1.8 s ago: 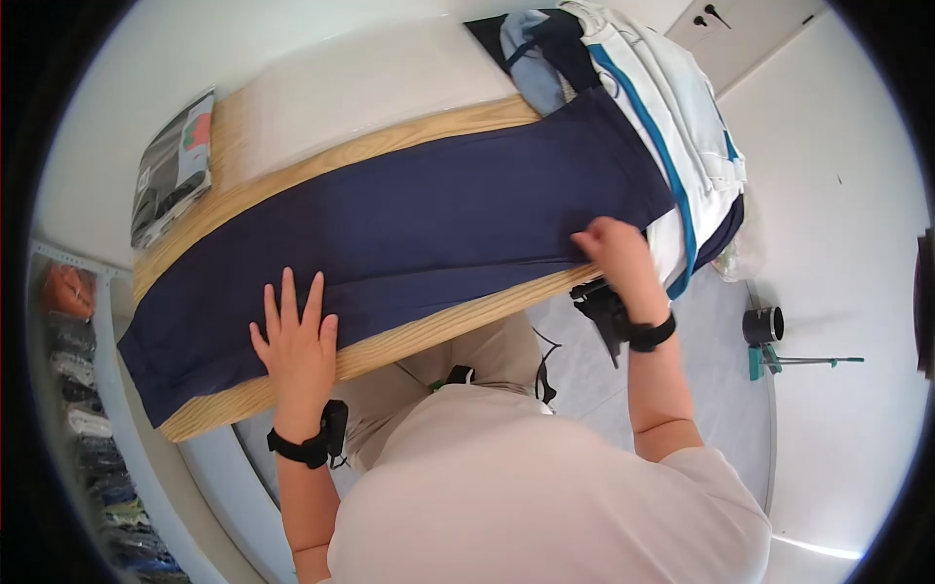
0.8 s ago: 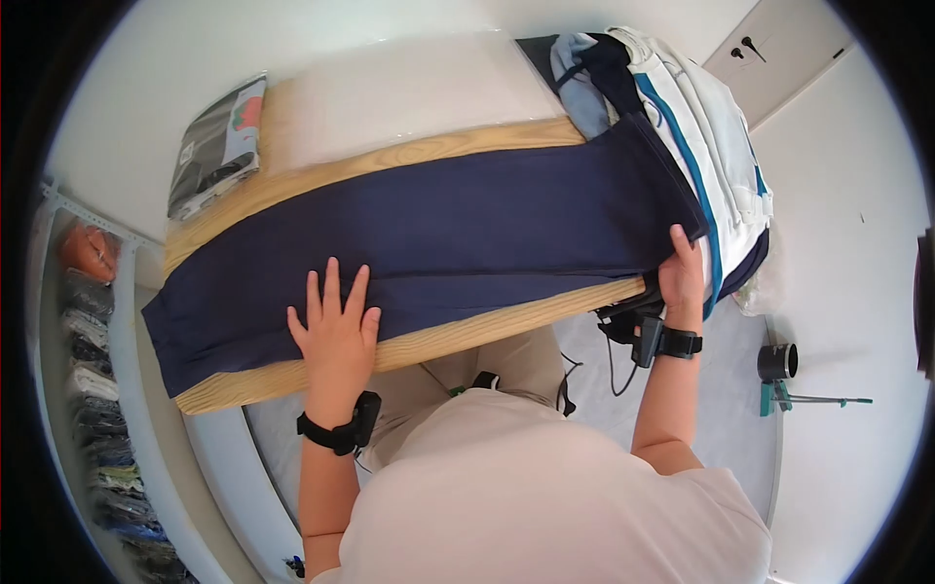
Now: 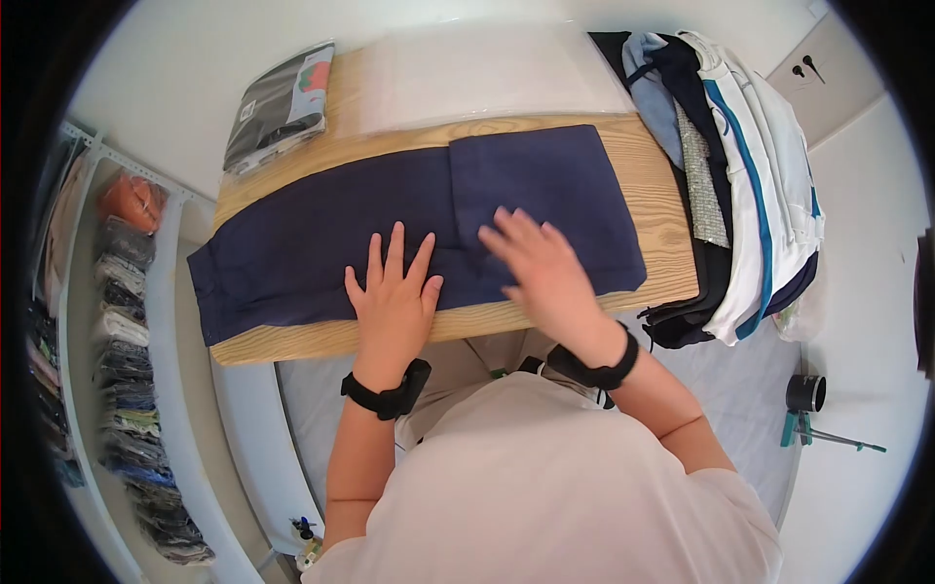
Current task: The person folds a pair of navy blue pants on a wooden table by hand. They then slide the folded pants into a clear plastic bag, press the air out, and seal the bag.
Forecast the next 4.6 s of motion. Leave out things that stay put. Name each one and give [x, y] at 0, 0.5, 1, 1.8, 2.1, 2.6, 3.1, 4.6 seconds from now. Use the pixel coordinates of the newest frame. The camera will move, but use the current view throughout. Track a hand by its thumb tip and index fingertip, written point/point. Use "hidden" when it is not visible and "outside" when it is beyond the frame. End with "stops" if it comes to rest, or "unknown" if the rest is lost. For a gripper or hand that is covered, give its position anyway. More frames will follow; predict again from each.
navy blue pants: [435, 222] [411, 229] [419, 228] [404, 232] [395, 233] [386, 234] [383, 240] [492, 211]
left hand: [432, 279]/[428, 240] [421, 288]/[416, 254] [411, 301]/[436, 244] [401, 289]/[408, 231] [408, 288]/[395, 234] [399, 295]/[375, 231] [240, 355]/[241, 342] [429, 301]/[426, 244]
right hand: [509, 289]/[489, 230] [474, 303]/[445, 252] [485, 306]/[471, 254] [594, 291]/[582, 230] [475, 296]/[447, 247] [449, 303]/[421, 254] [432, 314]/[410, 266] [473, 327]/[467, 302]

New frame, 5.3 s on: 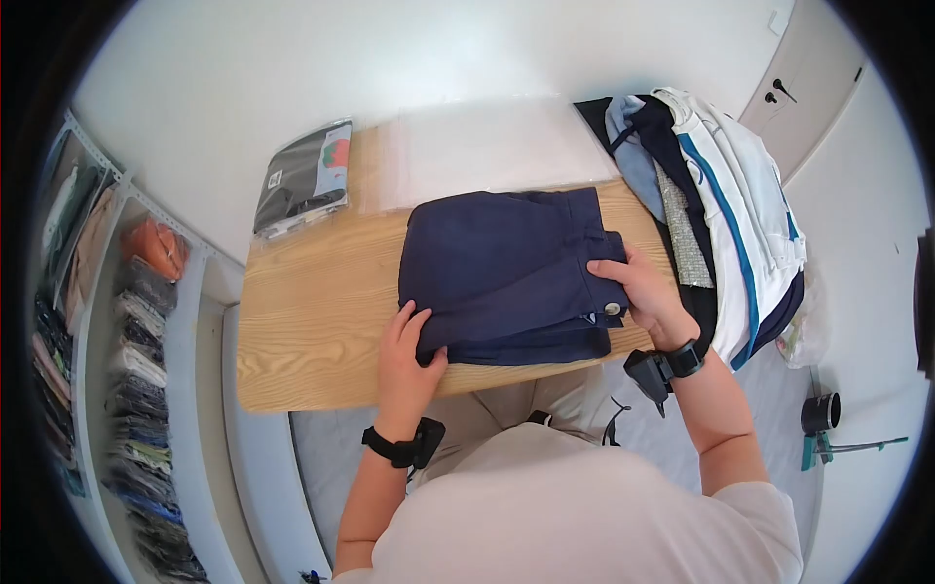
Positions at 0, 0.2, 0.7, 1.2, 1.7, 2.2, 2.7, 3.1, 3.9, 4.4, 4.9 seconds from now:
navy blue pants: [508, 277] [506, 286] [507, 289] [509, 286] [487, 296] [482, 289] [499, 292] [505, 310] [585, 323] [567, 315] [557, 311]
left hand: [440, 351]/[427, 313] [438, 353]/[427, 316] [464, 313]/[465, 255] [471, 326]/[470, 280] [501, 350]/[506, 310] [499, 352]/[509, 317] [502, 369]/[509, 318] [495, 393]/[507, 340] [406, 217]/[402, 197] [459, 291]/[457, 260] [554, 386]/[565, 330]
right hand: [589, 266]/[582, 254] [587, 289]/[589, 276] [589, 266]/[585, 261] [584, 233]/[595, 197] [412, 227]/[436, 221] [434, 236]/[428, 209] [568, 277]/[572, 227] [595, 290]/[576, 294] [666, 355]/[652, 341] [645, 339]/[633, 326] [636, 338]/[639, 313]

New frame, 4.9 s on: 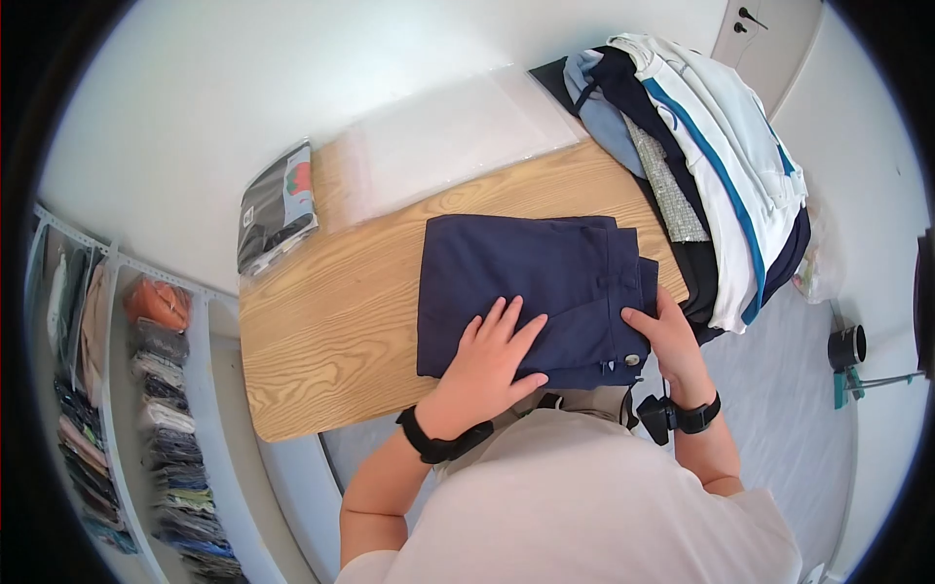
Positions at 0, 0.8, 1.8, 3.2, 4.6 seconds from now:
navy blue pants: [533, 298] [531, 304] [529, 285] [429, 297] [461, 281]
left hand: [541, 378]/[543, 318] [359, 239]/[357, 225] [558, 357]/[526, 279] [451, 339]/[437, 315] [480, 317]/[468, 275]
right hand: [624, 312]/[626, 283] [619, 317]/[607, 299] [609, 254]/[592, 244] [558, 342]/[546, 293] [639, 292]/[634, 243]

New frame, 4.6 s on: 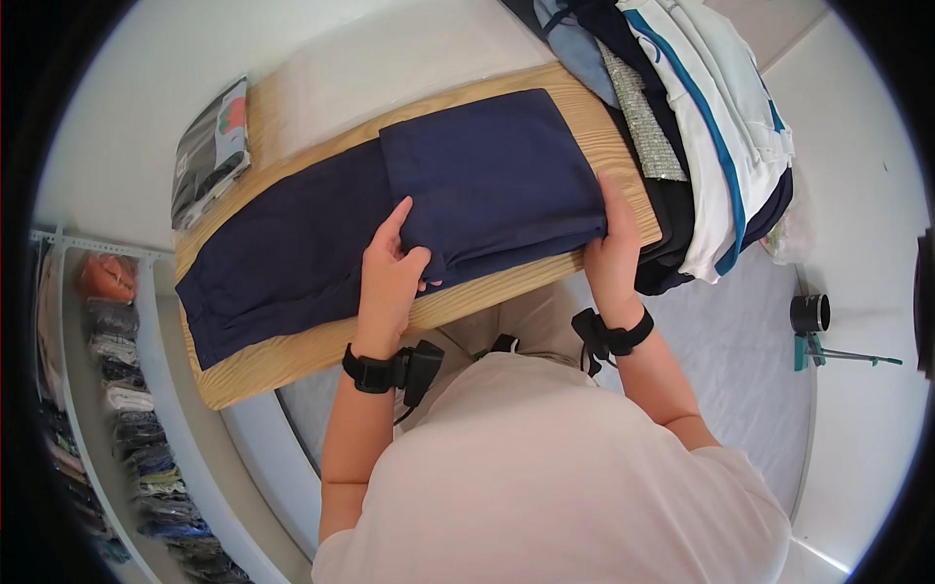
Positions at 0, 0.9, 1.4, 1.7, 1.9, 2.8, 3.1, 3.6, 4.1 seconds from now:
navy blue pants: [402, 212] [410, 211] [391, 214] [397, 209] [402, 207] [400, 215] [393, 217] [345, 220] [406, 216]
left hand: [423, 252]/[411, 204] [422, 255]/[422, 202] [427, 252]/[423, 201] [445, 242]/[434, 207] [444, 243]/[433, 207] [435, 247]/[416, 219] [431, 268]/[412, 233] [429, 276]/[415, 238] [464, 275]/[451, 230]
right hand: [609, 228]/[606, 173] [615, 224]/[591, 170] [534, 106]/[539, 110] [548, 102]/[556, 106] [567, 98]/[568, 70] [601, 226]/[587, 203] [615, 213]/[592, 166] [457, 181]/[414, 105] [631, 230]/[648, 184]

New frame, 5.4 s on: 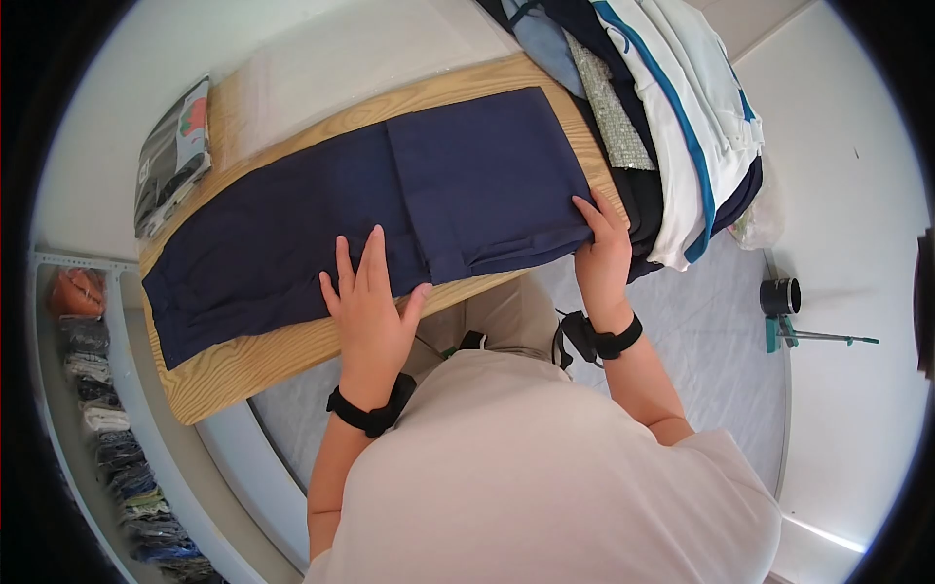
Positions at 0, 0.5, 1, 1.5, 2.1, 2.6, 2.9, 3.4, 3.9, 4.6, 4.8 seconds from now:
navy blue pants: [373, 212] [376, 207] [366, 209] [376, 202] [373, 209] [377, 212] [365, 214] [357, 216] [269, 247] stops
left hand: [420, 290]/[379, 230] [454, 280]/[458, 227] [458, 280]/[459, 229] [462, 273]/[458, 225] [456, 274]/[447, 224] [461, 277]/[457, 228] [458, 275]/[458, 237] [458, 280]/[446, 228] [407, 334]/[394, 297] [270, 323]/[283, 275] [258, 327]/[277, 283]
right hand: [592, 236]/[578, 198] [591, 252]/[565, 215] [531, 98]/[528, 93] [538, 92]/[541, 100] [522, 169]/[503, 126] [530, 265]/[511, 235] [594, 217]/[606, 197] [525, 228]/[526, 198] [337, 303]/[288, 270] [401, 269]/[359, 231] [406, 272]/[351, 251]

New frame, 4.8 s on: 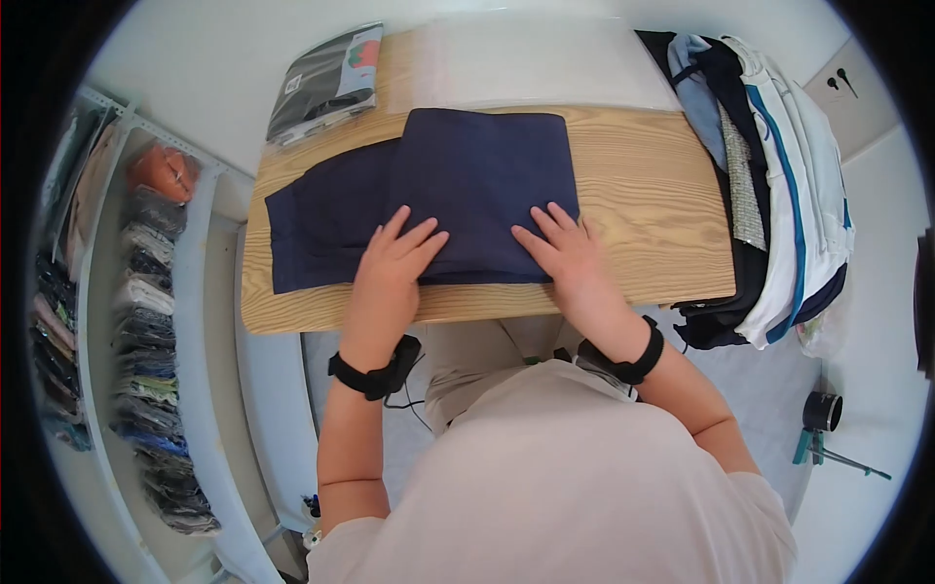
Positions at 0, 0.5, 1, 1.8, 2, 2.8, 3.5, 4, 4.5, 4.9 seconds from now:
navy blue pants: [438, 201] [439, 201] [527, 207] [514, 215] [525, 215] [545, 212] [568, 215] [567, 218] [568, 217] [555, 219]
left hand: [401, 265]/[440, 231] [425, 251]/[396, 193] [483, 276]/[477, 232] [574, 304]/[598, 259] [590, 309]/[613, 270] [611, 300]/[643, 264] [616, 293]/[644, 261] [617, 282]/[656, 256] [614, 286]/[646, 259] [615, 286]/[648, 260]
right hand: [557, 268]/[520, 231] [557, 252]/[552, 209] [639, 264]/[619, 262] [668, 153]/[673, 161] [676, 148]/[677, 158] [691, 160]/[690, 164] [709, 309]/[704, 252] [716, 301]/[705, 273] [700, 308]/[683, 274] [733, 311]/[722, 315]

